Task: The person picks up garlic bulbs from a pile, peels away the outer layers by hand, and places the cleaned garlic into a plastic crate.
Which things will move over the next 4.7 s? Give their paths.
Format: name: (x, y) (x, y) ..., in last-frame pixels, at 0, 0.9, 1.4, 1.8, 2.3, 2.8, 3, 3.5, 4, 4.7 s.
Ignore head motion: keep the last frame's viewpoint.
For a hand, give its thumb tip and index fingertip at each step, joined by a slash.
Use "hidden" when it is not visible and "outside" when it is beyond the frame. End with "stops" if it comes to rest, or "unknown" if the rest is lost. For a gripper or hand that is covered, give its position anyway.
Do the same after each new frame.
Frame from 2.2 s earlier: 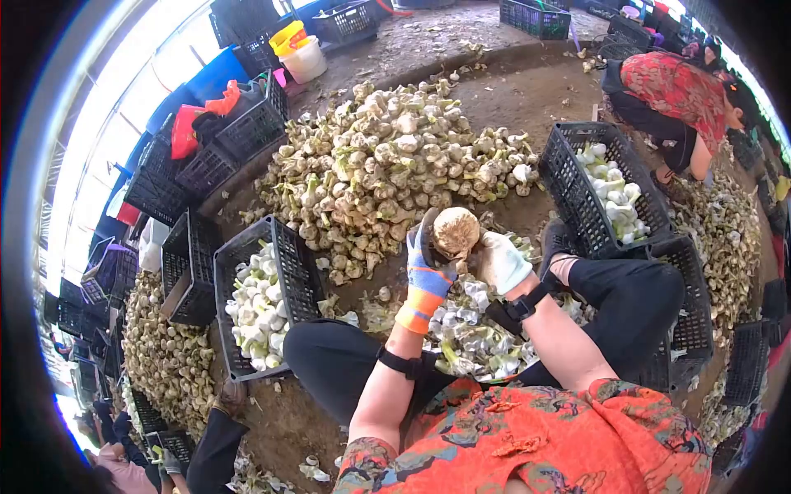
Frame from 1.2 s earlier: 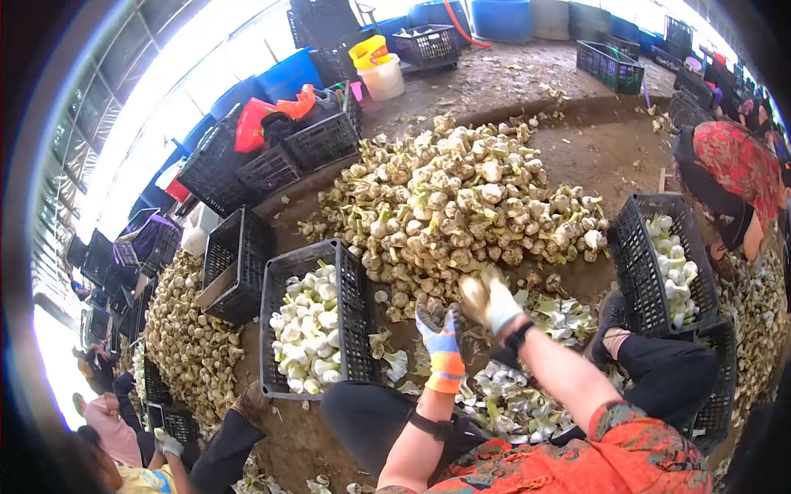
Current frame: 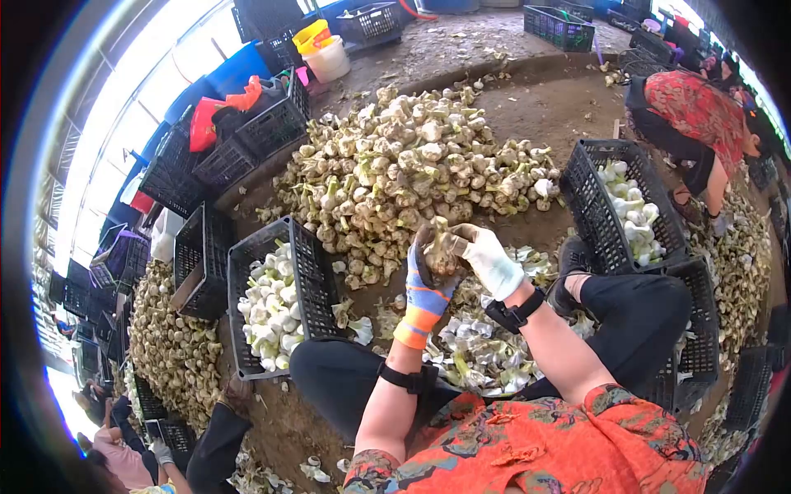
garlic bulb: (442, 253) (433, 280) (438, 287) (441, 291) (431, 268) (458, 267) (541, 210) hidden hidden hidden
garlic bulb: hidden hidden hidden hidden hidden hidden hidden (482, 192) (444, 248) (471, 261)
left hand: (459, 270)/(424, 230) (440, 287)/(424, 258) (445, 304)/(429, 263) (461, 298)/(434, 256) (423, 271)/(412, 260) (426, 251)/(437, 241) (396, 247)/(415, 240) (452, 247)/(432, 225) (454, 264)/(430, 239) (468, 269)/(458, 247)
right hand: (443, 242)/(440, 232) (476, 273)/(461, 269) (494, 254)/(492, 247) (466, 284)/(463, 273) (459, 272)/(460, 261) (468, 256)/(458, 252) (537, 205)/(525, 198) (490, 192)/(486, 184) (453, 239)/(445, 234) (507, 274)/(504, 256)

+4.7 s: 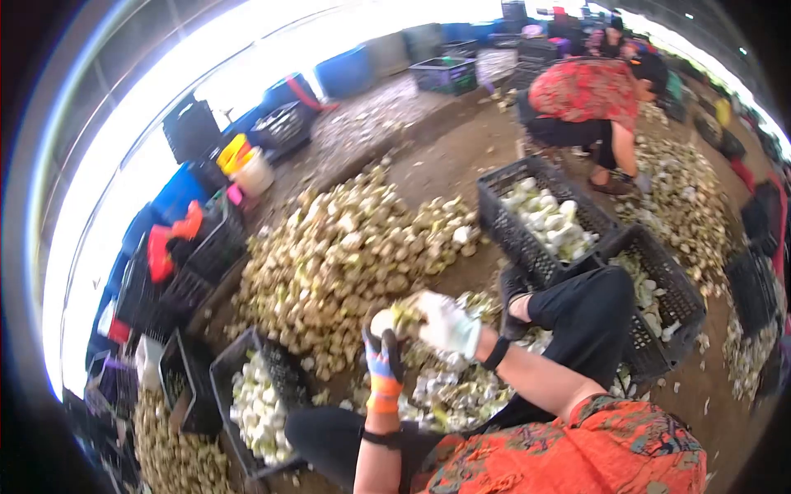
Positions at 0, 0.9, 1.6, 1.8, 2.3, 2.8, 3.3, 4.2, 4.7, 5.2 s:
garlic bulb: (387, 324) (411, 322) (403, 336) (398, 335) (367, 325) hidden hidden hidden hidden hidden
garlic bulb: hidden hidden hidden hidden hidden (413, 284) (366, 310) (384, 321) (390, 330) (494, 262)
left hand: (388, 331)/(378, 316) (424, 332)/(412, 306) (412, 340)/(390, 307) (409, 339)/(383, 312) (344, 327)/(352, 315) (306, 338)/(307, 329) (376, 325)/(354, 304) (378, 329)/(366, 311) (396, 338)/(379, 319) (381, 311)/(364, 297)
right hand: (416, 325)/(409, 312) (440, 311)/(427, 297) (416, 334)/(415, 327) (412, 325)/(415, 320) (443, 333)/(448, 331) (413, 295)/(411, 288) (374, 301)/(368, 299) (407, 327)/(392, 310) (423, 308)/(415, 304) (494, 252)/(483, 250)

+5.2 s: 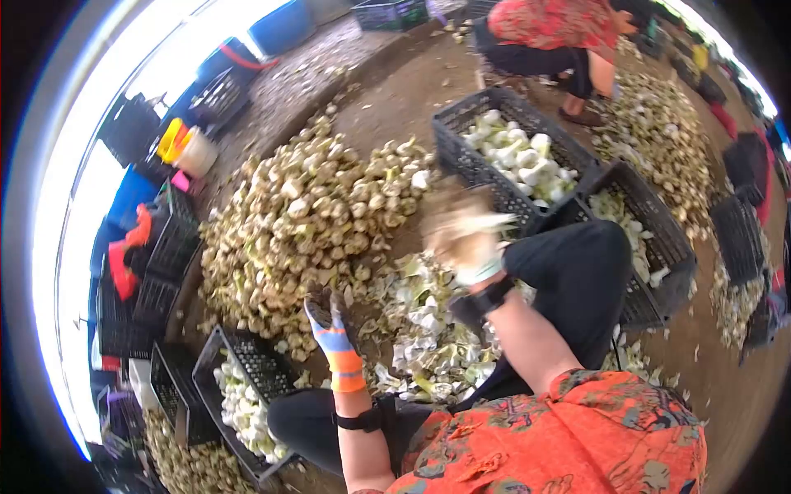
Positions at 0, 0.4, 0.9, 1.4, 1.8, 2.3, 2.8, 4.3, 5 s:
garlic bulb: hidden (373, 238) (321, 294) (311, 340) (315, 362) (307, 365) (329, 340) (363, 337) (360, 339)
left hand: (333, 299)/(312, 284) (322, 301)/(308, 296) (316, 296)/(319, 286) (335, 341)/(294, 322) (342, 361)/(294, 349) (310, 379)/(286, 349) (348, 353)/(308, 340) (360, 360)/(358, 318) (360, 345)/(346, 311)
right hand: (459, 213)/(443, 214) (374, 237)/(379, 234) (335, 299)/(323, 280) (316, 342)/(306, 334) (311, 374)/(305, 352) (332, 347)/(317, 342) (346, 334)/(339, 327) (385, 295)/(376, 282) (387, 283)/(375, 275)

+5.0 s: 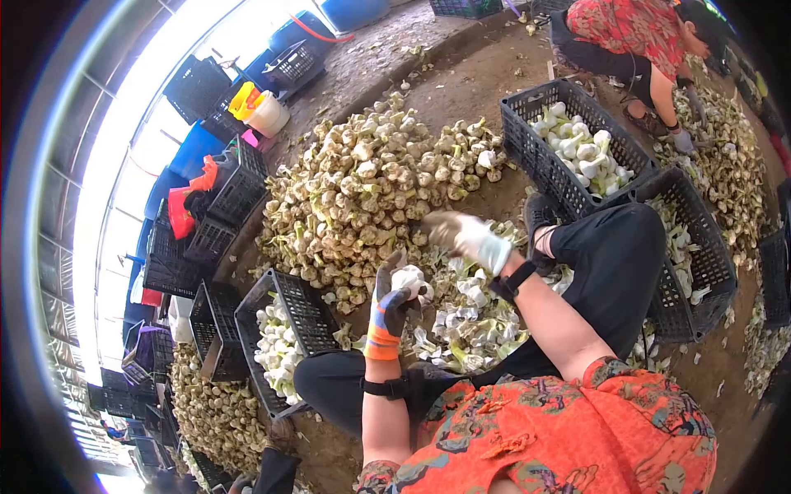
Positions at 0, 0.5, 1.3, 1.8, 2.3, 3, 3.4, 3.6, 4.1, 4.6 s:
garlic bulb: (407, 283) (366, 284) hidden hidden hidden hidden hidden hidden hidden hidden
bunch of unpeeled garlic bulbs: hidden hidden (457, 156) (457, 156) (457, 156) (465, 209) (430, 255) (430, 255) hidden hidden
small bunch of unpeeled garlic bulbs: hidden hidden hidden hidden hidden (457, 117) (457, 117) (470, 137) (462, 190) (462, 190)
left hand: (406, 287)/(399, 256) (364, 275)/(367, 261) (408, 231)/(390, 206) (489, 259)/(478, 241) (467, 387)/(465, 384) (444, 223)/(464, 222) (391, 280)/(402, 274) (384, 276)/(395, 272) (394, 280)/(404, 278) (408, 268)/(409, 269)
right hand: (441, 237)/(431, 229) (454, 285)/(451, 278) (569, 84)/(551, 84) (487, 106)/(482, 108) (460, 121)/(461, 112) (450, 173)/(450, 163) (423, 153)/(419, 152) (466, 126)/(471, 119) (438, 140)/(440, 141) (469, 154)/(472, 152)

